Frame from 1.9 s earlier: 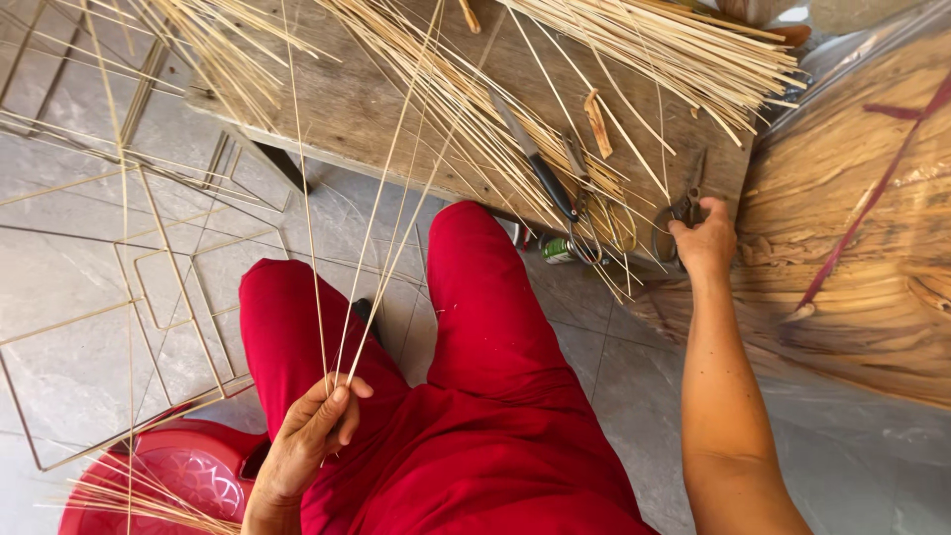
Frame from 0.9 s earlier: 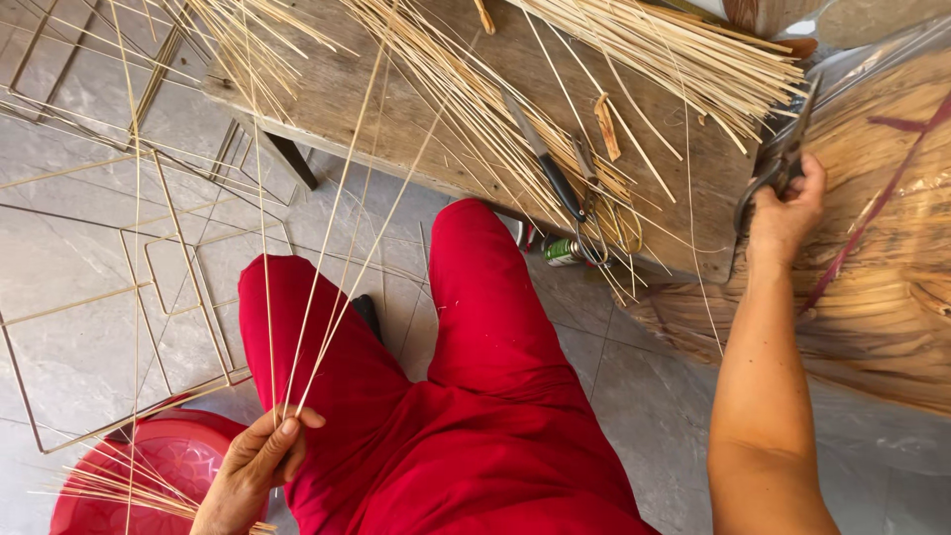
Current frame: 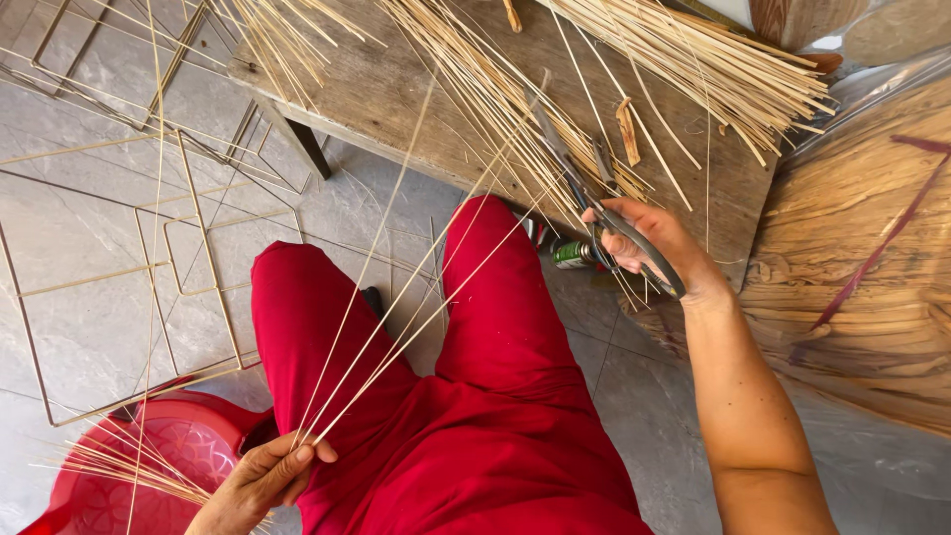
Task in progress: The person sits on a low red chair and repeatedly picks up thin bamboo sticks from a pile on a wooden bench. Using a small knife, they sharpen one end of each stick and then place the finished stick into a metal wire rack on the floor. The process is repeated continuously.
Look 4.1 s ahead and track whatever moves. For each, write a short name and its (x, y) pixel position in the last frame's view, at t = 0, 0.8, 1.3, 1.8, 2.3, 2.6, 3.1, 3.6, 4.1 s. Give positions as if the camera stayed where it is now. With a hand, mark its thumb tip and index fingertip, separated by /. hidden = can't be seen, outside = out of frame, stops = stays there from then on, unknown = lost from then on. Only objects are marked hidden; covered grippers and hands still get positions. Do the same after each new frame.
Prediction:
large dark metal scissors: (600, 215) (588, 198) (562, 207) (634, 171) (725, 216) (721, 222) (712, 226) (699, 239) (699, 239)
small bunch of thin bamboo sticks: (401, 290) (415, 292) (436, 314) (319, 319) (33, 294) (79, 273) outside (47, 281) (47, 281)
left hand: (307, 452)/(327, 458) (311, 449)/(332, 458) (320, 449)/(338, 459) (288, 430)/(316, 435) (164, 394)/(201, 381) (156, 382)/(197, 368) (55, 380)/(68, 360) (94, 381)/(84, 372) (173, 331)/(170, 316)
right hand: (608, 242)/(589, 217) (595, 224)/(578, 205) (576, 242)/(559, 195) (654, 169)/(648, 151) (723, 220)/(757, 195) (720, 232)/(751, 202) (712, 221)/(733, 198) (658, 210)/(668, 181) (520, 164)/(516, 156)

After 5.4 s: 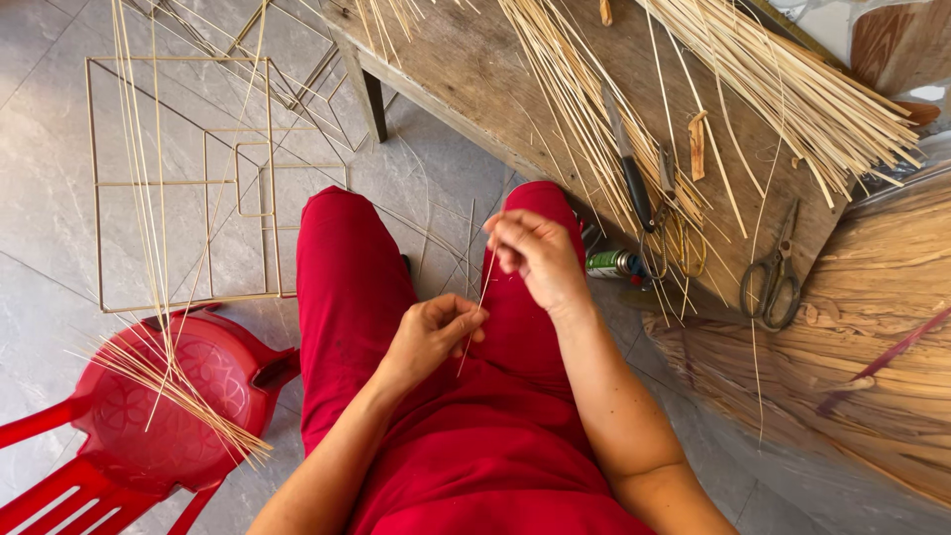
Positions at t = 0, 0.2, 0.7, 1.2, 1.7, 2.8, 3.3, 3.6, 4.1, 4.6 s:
black-handled knife: (627, 158) (627, 158) (627, 158) (627, 158) (627, 158) (627, 158) (627, 158) (628, 159) (649, 157) (547, 194)
thin bamboo stick: (492, 260) (558, 212) (541, 181) (139, 187) (152, 204) hidden hidden hidden hidden hidden
thin bamboo stick: hidden hidden hidden hidden hidden hidden (494, 170) (440, 191) (389, 223) (446, 251)
left hand: (474, 314)/(478, 319) (435, 333)/(440, 337) (480, 294)/(483, 277) (149, 259)/(144, 255) (143, 269)/(141, 267) (438, 250)/(444, 240) (507, 280)/(517, 278) (434, 321)/(455, 314) (354, 376)/(380, 353) (375, 440)/(407, 417)
right hand: (505, 226)/(494, 225) (574, 177)/(564, 178) (533, 198)/(522, 195) (506, 211)/(497, 199) (503, 218)/(493, 209) (563, 144)/(569, 149) (502, 225)/(497, 225) (612, 173)/(622, 160) (664, 186)/(648, 179) (537, 220)/(517, 212)

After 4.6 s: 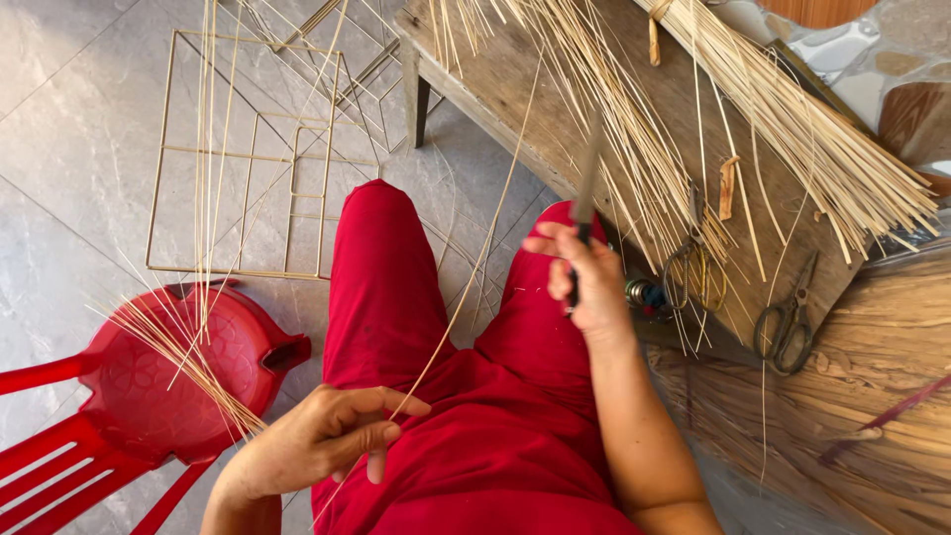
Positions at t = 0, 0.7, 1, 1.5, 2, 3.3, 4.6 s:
black-handled knife: (582, 215) (571, 234) (573, 225) (566, 255) (579, 290) (539, 327) (565, 300)
thin bamboo stick: (483, 256) (456, 272) (491, 295) (504, 301) (509, 265) (548, 291) (533, 301)
left hand: (393, 428)/(424, 410) (356, 450)/(377, 422) (364, 445)/(386, 414) (482, 337)/(482, 325) (480, 321)/(497, 310) (494, 338)/(496, 331) (451, 369)/(455, 361)
right hand: (569, 239)/(549, 230) (541, 229)/(528, 223) (540, 228)/(526, 229) (522, 268)/(503, 270) (576, 301)/(558, 259) (530, 338)/(520, 301) (556, 311)/(549, 291)

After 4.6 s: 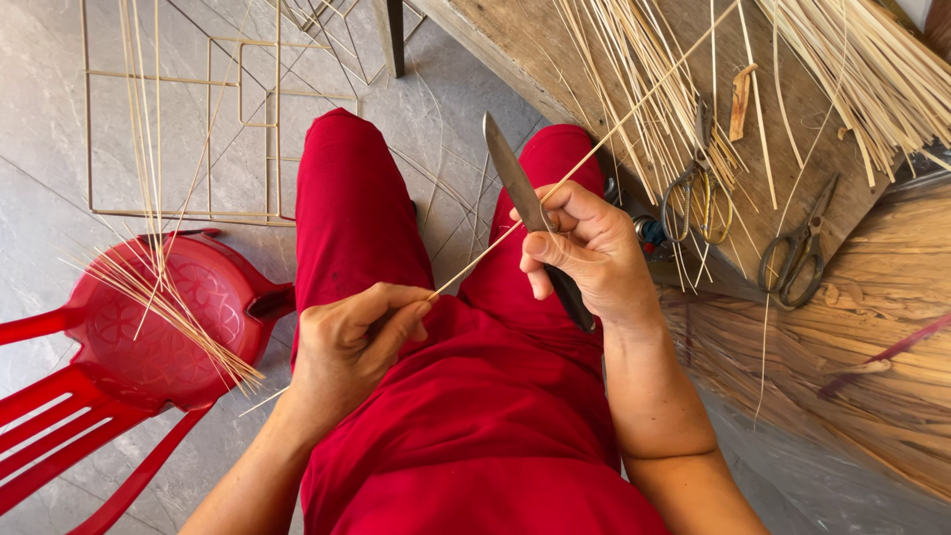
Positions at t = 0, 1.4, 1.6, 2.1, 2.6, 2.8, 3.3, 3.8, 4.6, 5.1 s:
black-handled knife: (538, 223) (635, 193) (678, 202) (815, 259) (616, 233) (660, 206) (600, 235) (587, 223) (685, 141) (663, 84)
thin bamboo stick: (510, 230) (528, 252) (535, 267) (503, 274) (535, 255) (408, 239) (143, 73) (231, 19) stops
left hand: (420, 305)/(425, 296) (393, 329)/(405, 313) (386, 337)/(399, 320) (380, 332)/(395, 319) (473, 305)/(487, 292) (393, 274)/(409, 257) (237, 75)/(237, 66) (225, 81)/(211, 80) (248, 157)/(244, 163) (247, 136)/(244, 130)
right hand: (532, 239)/(525, 217) (627, 200)/(619, 184) (671, 205)/(663, 190) (827, 252)/(819, 220) (606, 218)/(582, 207) (649, 181)/(630, 156) (579, 212)/(565, 198) (566, 202)/(553, 190) (652, 116)/(640, 101) (644, 63)/(650, 67)

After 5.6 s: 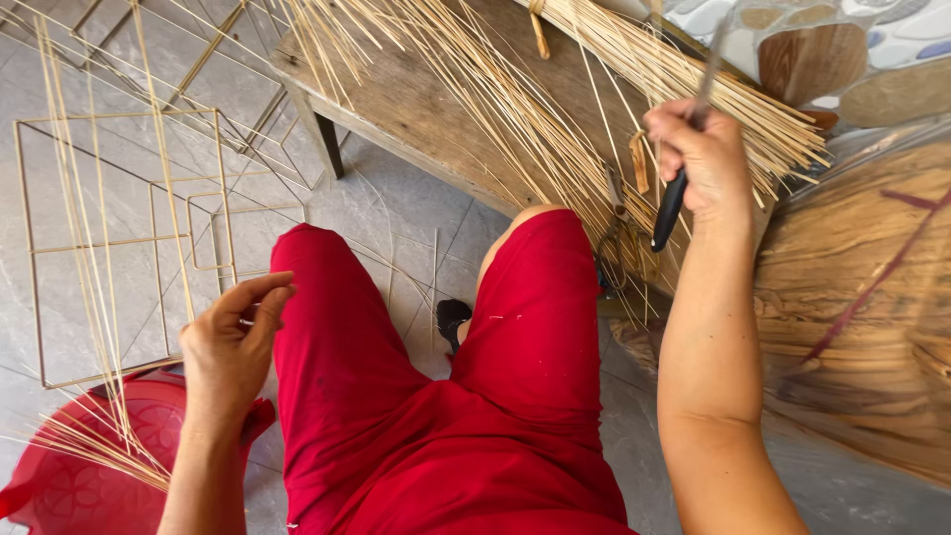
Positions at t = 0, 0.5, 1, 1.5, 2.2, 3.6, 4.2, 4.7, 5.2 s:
black-handled knife: (691, 134) (452, 340) (614, 106) (513, 133) (482, 190) (572, 151) (617, 127) (759, 68) (592, 170)
thin bamboo stick: (655, 104) (527, 292) (498, 184) (231, 338) (153, 317) (175, 266) stops
thin bamboo stick: hidden hidden hidden hidden hidden hidden (592, 98) (711, 55) (511, 229)
left hand: (283, 289)/(285, 274) (475, 312)/(477, 272) (431, 337)/(441, 325) (297, 297)/(307, 276) (184, 294)/(174, 286) (362, 298)/(368, 282) (380, 305)/(387, 290) (386, 308)/(392, 293) (465, 319)/(482, 303)
right hand: (650, 120)/(654, 118) (432, 315)/(420, 312) (527, 85)/(538, 95) (470, 113)/(461, 109) (450, 178)/(443, 175) (547, 148)/(556, 150) (592, 120)/(589, 117) (753, 1)/(757, 17) (555, 151)/(553, 149)

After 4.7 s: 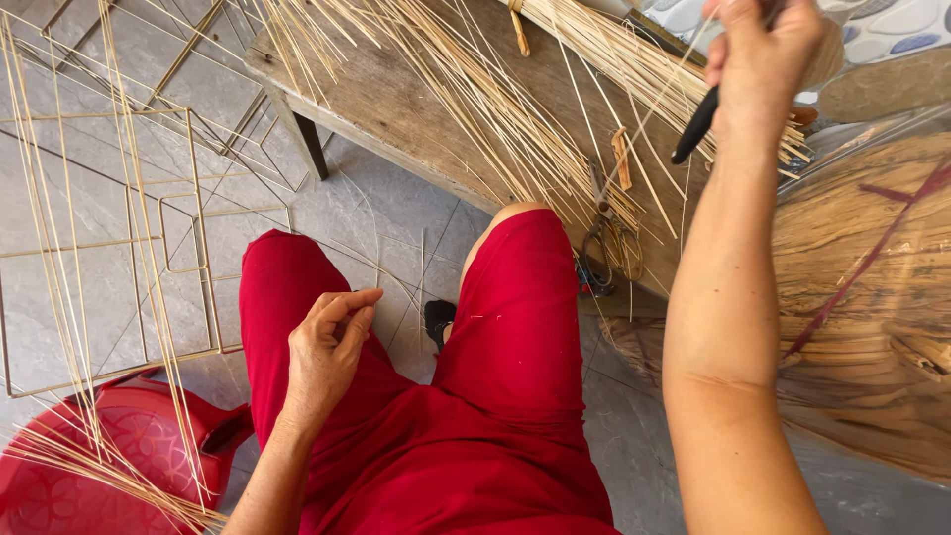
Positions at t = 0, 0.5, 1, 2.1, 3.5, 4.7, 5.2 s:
black-handled knife: (739, 59) (572, 163) (616, 164) (474, 321) (522, 291) (594, 233) (487, 320)
thin bamboo stick: (691, 48) (492, 225) (453, 236) (442, 285) (473, 287) (458, 307) (454, 299)
left hand: (369, 309)/(376, 293) (448, 318)/(466, 301) (301, 379)/(324, 364) (358, 407)/(379, 385) (353, 419)/(376, 405) (343, 431)/(368, 415) (360, 415)/(385, 401)
right hand: outside/(735, 8) (534, 145)/(532, 143) (603, 125)/(594, 132) (464, 318)/(424, 277) (503, 292)/(479, 258) (584, 213)/(568, 180) (473, 315)/(453, 284)

